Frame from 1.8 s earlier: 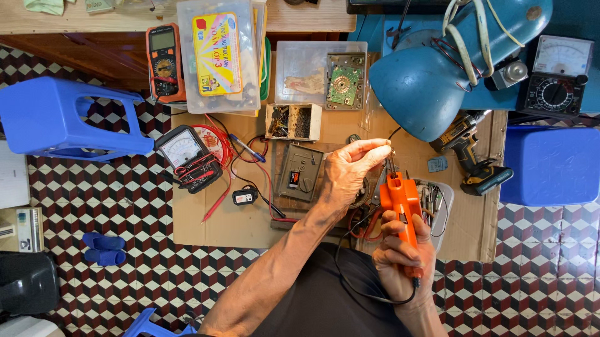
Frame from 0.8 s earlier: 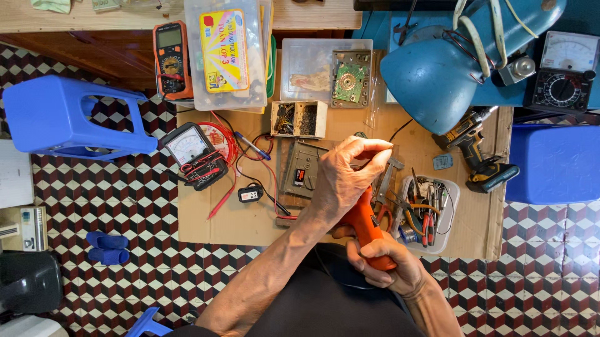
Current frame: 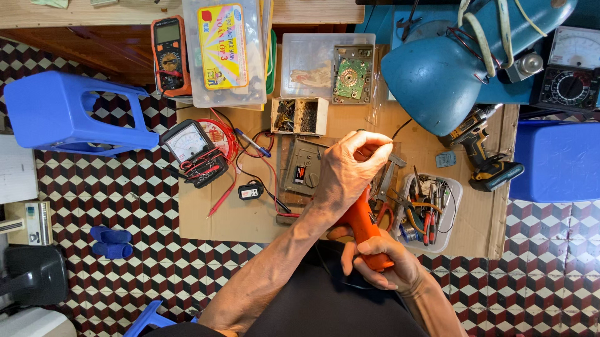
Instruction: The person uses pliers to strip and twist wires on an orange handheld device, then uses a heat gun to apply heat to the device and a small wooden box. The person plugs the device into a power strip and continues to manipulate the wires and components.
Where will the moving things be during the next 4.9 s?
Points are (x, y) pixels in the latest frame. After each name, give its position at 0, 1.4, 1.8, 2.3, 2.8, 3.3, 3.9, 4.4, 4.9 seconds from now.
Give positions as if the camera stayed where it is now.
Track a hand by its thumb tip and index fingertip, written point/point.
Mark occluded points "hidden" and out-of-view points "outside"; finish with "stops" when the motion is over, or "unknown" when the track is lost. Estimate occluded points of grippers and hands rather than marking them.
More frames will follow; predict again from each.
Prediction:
orange soldering gun: (361, 221) (350, 213) (345, 200) (344, 197) (351, 204) (338, 222) (332, 220) stops
yellow-handled needle-nose pliers: (414, 209) (414, 209) (418, 208) (425, 207) (432, 205) (396, 209) (385, 202) stops
left hand: (388, 149)/(387, 142) (367, 177)/(369, 172) (367, 171)/(349, 178) (369, 190)/(353, 177) (378, 207)/(355, 198) (364, 209)/(340, 206) (356, 200)/(334, 203) stops
right hand: (365, 242)/(335, 238) (369, 250)/(333, 237) (392, 208)/(399, 196) (410, 203)/(418, 193) (417, 208)/(409, 201) (388, 218)/(395, 198) (376, 208)/(380, 188) stops

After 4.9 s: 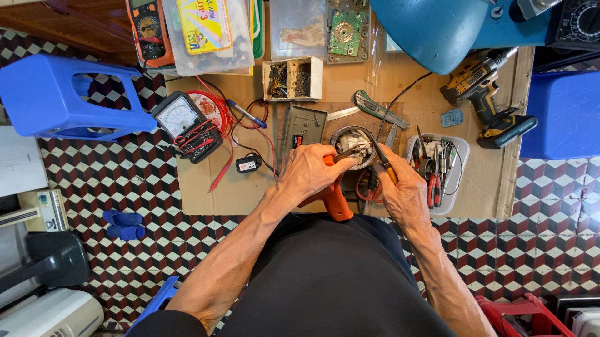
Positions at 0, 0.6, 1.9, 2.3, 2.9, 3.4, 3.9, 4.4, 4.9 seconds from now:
orange soldering gun: (330, 186) (329, 186) (334, 170) (340, 148) (355, 149) (356, 164) (345, 151) (328, 163) (328, 163)
yellow-handled needle-nose pliers: (384, 163) (384, 162) (392, 139) (426, 140) (439, 162) (463, 172) (444, 169) (478, 172) (419, 158)
red-and-black-handled pliers: (434, 185) (434, 185) (434, 185) (434, 185) (434, 185) (434, 185) (434, 185) (452, 186) (389, 164)
left hand: (353, 162)/(334, 170) (354, 164)/(330, 172) (345, 146)/(330, 158) (383, 129)/(372, 128) (377, 121)/(372, 113) (380, 137)/(374, 137) (344, 125)/(340, 107) (374, 130)/(365, 119) (381, 135)/(373, 132)
right hand: (377, 167)/(379, 144) (375, 166)/(379, 145) (383, 144)/(387, 125) (412, 135)/(421, 119) (422, 160)/(419, 149) (443, 172)/(449, 170) (430, 176)/(438, 171) (455, 183)/(452, 173) (412, 160)/(399, 166)

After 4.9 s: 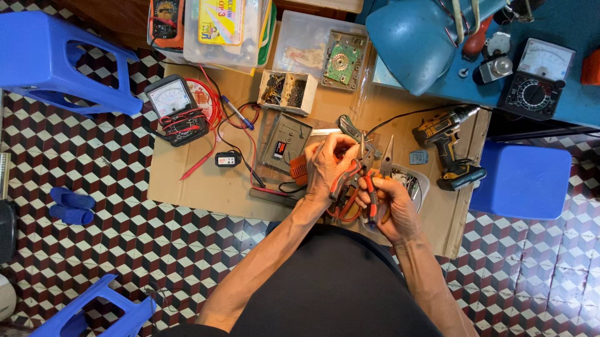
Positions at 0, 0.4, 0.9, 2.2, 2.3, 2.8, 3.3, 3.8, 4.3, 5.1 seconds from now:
orange soldering gun: (306, 168) (306, 168) hidden (303, 160) (303, 162) (307, 161) (314, 163) (319, 158) (319, 156) (317, 152)
yellow-handled needle-nose pliers: (385, 170) (385, 164) (386, 162) (357, 149) (357, 154) (378, 207) (365, 200) (365, 190) stops
red-and-black-handled pliers: (359, 178) (360, 169) (360, 163) (330, 169) (331, 174) (357, 216) (339, 202) (339, 188) stops
left hand: (357, 149)/(351, 146) (355, 154)/(350, 149) (340, 143)/(339, 141) (311, 174)/(298, 149) (314, 175)/(299, 151) (313, 181)/(301, 146) (313, 181)/(311, 145) (313, 177)/(312, 135) (312, 177)/(310, 132) (309, 171)/(302, 129)
right hand: (379, 176)/(368, 180) (375, 161)/(363, 161) (378, 159)/(368, 164) (343, 159)/(335, 145) (343, 166)/(336, 146) (372, 218)/(362, 217) (348, 197)/(341, 200) (351, 185)/(346, 190) stops

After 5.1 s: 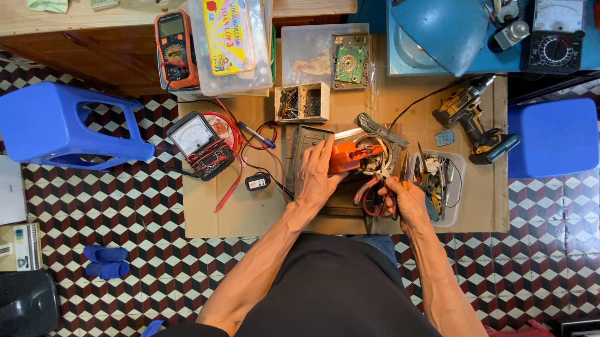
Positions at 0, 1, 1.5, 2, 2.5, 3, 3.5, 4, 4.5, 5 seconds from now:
orange soldering gun: (350, 155) (335, 154) stops
yellow-handled needle-nose pliers: (402, 178) (388, 169) (388, 168) (411, 142) (382, 179) (386, 173) (390, 175) (403, 134) (386, 127) (386, 131)
red-and-black-handled pliers: (376, 184) (359, 179) (362, 172) (365, 168) (361, 168) (364, 170) (369, 173) (371, 165) (373, 165) (373, 171)
left hand: (344, 176)/(330, 136) (344, 165)/(352, 165) (358, 171)/(361, 168) (360, 165)/(361, 167) (357, 163)/(364, 165) (362, 164)/(371, 168) (371, 164)/(377, 171) (375, 169)/(379, 170) (381, 164)/(370, 168) (387, 173)/(384, 191)
right hand: (390, 181)/(386, 185) (376, 172)/(367, 175) (374, 166)/(364, 158) (394, 140)/(392, 140) (364, 181)/(361, 180) (373, 178)/(366, 176) (378, 179)/(369, 176) (385, 138)/(389, 135) (375, 132)/(379, 128) (375, 135)/(380, 132)

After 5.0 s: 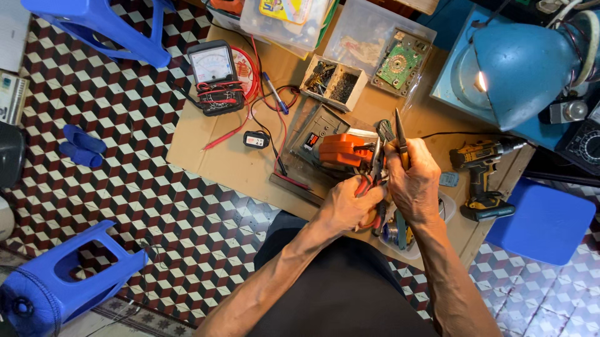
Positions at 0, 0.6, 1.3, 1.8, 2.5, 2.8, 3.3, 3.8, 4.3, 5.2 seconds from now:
yellow-handled needle-nose pliers: (402, 150) (409, 146) (409, 148) (407, 150) (408, 151) (406, 154) (438, 170) (412, 161) (396, 147) (395, 137)
red-and-black-handled pliers: (370, 182) (363, 181) (359, 183) (355, 185) (361, 187) (361, 186) (361, 185) (359, 184) (354, 185) (352, 180)
left hand: (383, 189)/(372, 204) (373, 187)/(372, 195) (365, 180)/(373, 190) (364, 173)/(374, 195) (372, 180)/(381, 199) (374, 183)/(380, 203) (373, 180)/(382, 200) (372, 179)/(378, 198) (366, 181)/(372, 201) (364, 178)/(371, 201)
right hand: (390, 149)/(395, 148) (391, 147)/(393, 150) (390, 147)/(390, 149) (389, 149)/(391, 149) (390, 149)/(392, 149) (389, 151)/(391, 152) (415, 173)/(410, 161) (413, 165)/(410, 140) (398, 146)/(391, 128) (395, 129)/(390, 114)

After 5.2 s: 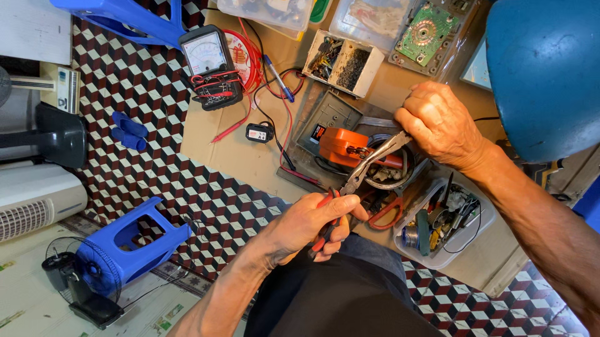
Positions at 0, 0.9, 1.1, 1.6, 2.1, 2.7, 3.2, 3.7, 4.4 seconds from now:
yellow-handled needle-nose pliers: (403, 139) (400, 144) (400, 144) (401, 161) (387, 183) (404, 189) (409, 170) (404, 173) (379, 195)
left hand: (351, 198)/(364, 222) (349, 200)/(358, 222) (350, 199)/(359, 222) (356, 202)/(365, 223) (360, 196)/(367, 216) (354, 188)/(363, 216) (350, 191)/(359, 219) (348, 191)/(358, 218) (333, 180)/(349, 217)
right hand: (406, 127)/(397, 111) (401, 130)/(386, 113) (403, 134)/(390, 114) (404, 155)/(404, 143) (370, 196)/(399, 180) (401, 202)/(391, 214) (406, 183)/(393, 192) (398, 192)/(416, 202) (374, 196)/(362, 217)

